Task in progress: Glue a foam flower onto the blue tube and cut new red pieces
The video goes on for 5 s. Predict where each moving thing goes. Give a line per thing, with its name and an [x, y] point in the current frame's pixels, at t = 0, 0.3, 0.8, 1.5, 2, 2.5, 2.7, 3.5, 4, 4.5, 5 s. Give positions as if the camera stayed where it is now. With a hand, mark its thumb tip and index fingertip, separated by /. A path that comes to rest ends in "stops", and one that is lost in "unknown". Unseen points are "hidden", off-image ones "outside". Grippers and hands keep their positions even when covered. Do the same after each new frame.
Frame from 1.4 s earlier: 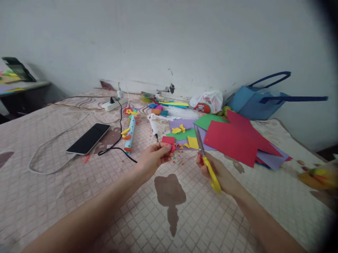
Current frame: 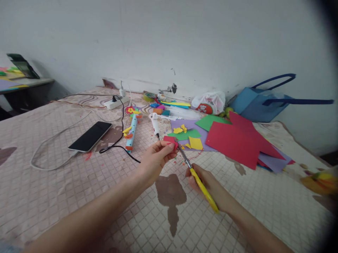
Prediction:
small red foam piece: [175, 146] [176, 145] [176, 144] [176, 144] [176, 144] [176, 143] [176, 144] [173, 143] [172, 143] [171, 145] [177, 153]
scissors with yellow and red handles: [194, 174] [193, 174] [189, 173] [188, 173] [189, 173] [189, 174] [189, 174] [189, 175] [190, 175] [196, 170] [223, 153]
left hand: [175, 145]/[172, 148] [175, 144]/[173, 147] [175, 142]/[173, 145] [175, 142]/[173, 146] [176, 142]/[174, 146] [174, 141]/[172, 145] [174, 141]/[172, 145] [173, 140]/[171, 144] [174, 141]/[170, 144] [173, 142]/[169, 145] [179, 151]/[175, 153]
right hand: [186, 175]/[189, 179] [184, 176]/[187, 179] [183, 173]/[185, 180] [182, 173]/[186, 182] [183, 174]/[188, 182] [182, 175]/[189, 183] [181, 176]/[189, 183] [181, 178]/[189, 183] [181, 178]/[190, 185] [188, 172]/[195, 178] [214, 152]/[216, 157]

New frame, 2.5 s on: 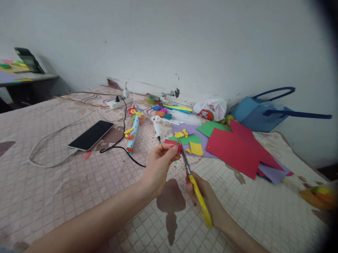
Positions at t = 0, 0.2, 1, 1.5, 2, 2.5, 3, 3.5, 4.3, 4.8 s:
small red foam piece: [179, 148] [179, 149] [176, 147] [175, 148] [173, 150] [179, 158] [179, 158] [180, 157] [184, 167] [187, 169]
scissors with yellow and red handles: [193, 181] [193, 181] [193, 181] [193, 182] [199, 177] [223, 160] [203, 174] [203, 174] [229, 162] [229, 162]
left hand: [178, 146]/[175, 150] [177, 146]/[175, 150] [176, 145]/[174, 149] [177, 145]/[173, 148] [176, 146]/[172, 149] [181, 156]/[177, 157] [182, 157]/[178, 157] [182, 157]/[178, 157] [187, 166]/[182, 164] [189, 169]/[184, 167]
right hand: [183, 181]/[190, 189] [182, 181]/[189, 189] [181, 183]/[189, 190] [182, 184]/[190, 191] [189, 178]/[195, 185] [215, 158]/[216, 164] [195, 176]/[198, 181] [197, 177]/[199, 179] [213, 158]/[209, 157] [189, 167]/[189, 171]

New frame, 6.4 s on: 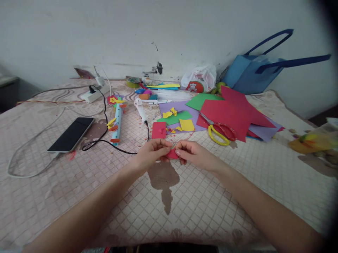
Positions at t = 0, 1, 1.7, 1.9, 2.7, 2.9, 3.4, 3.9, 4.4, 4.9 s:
right hand: [175, 151]/[178, 156] [175, 153]/[174, 152] [175, 151]/[175, 152] [175, 150]/[176, 152] [178, 154]/[172, 155] [177, 153]/[172, 155] [175, 151]/[175, 152] stops

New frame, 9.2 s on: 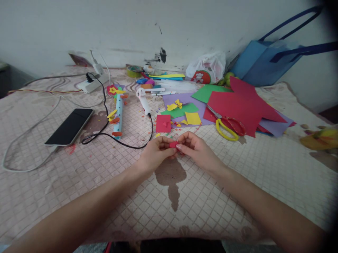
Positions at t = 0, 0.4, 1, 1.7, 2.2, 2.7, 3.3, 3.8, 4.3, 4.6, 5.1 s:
small red foam piece: [174, 145] [173, 144] [174, 144] [175, 145] [177, 149] [177, 148] [179, 151] [179, 152] [177, 153] stops
left hand: [179, 150]/[175, 143] [179, 150]/[174, 143] [178, 150]/[173, 142] [178, 150]/[174, 142] [178, 145]/[175, 146] [177, 145]/[177, 145] [179, 151]/[181, 148] [180, 156]/[179, 153] [179, 154]/[177, 152] stops
right hand: [178, 145]/[180, 142] [176, 146]/[178, 147] [177, 146]/[180, 148] [178, 143]/[180, 149] [179, 147]/[183, 150] [179, 150]/[181, 151] [181, 152]/[182, 151] [180, 152]/[182, 154] stops

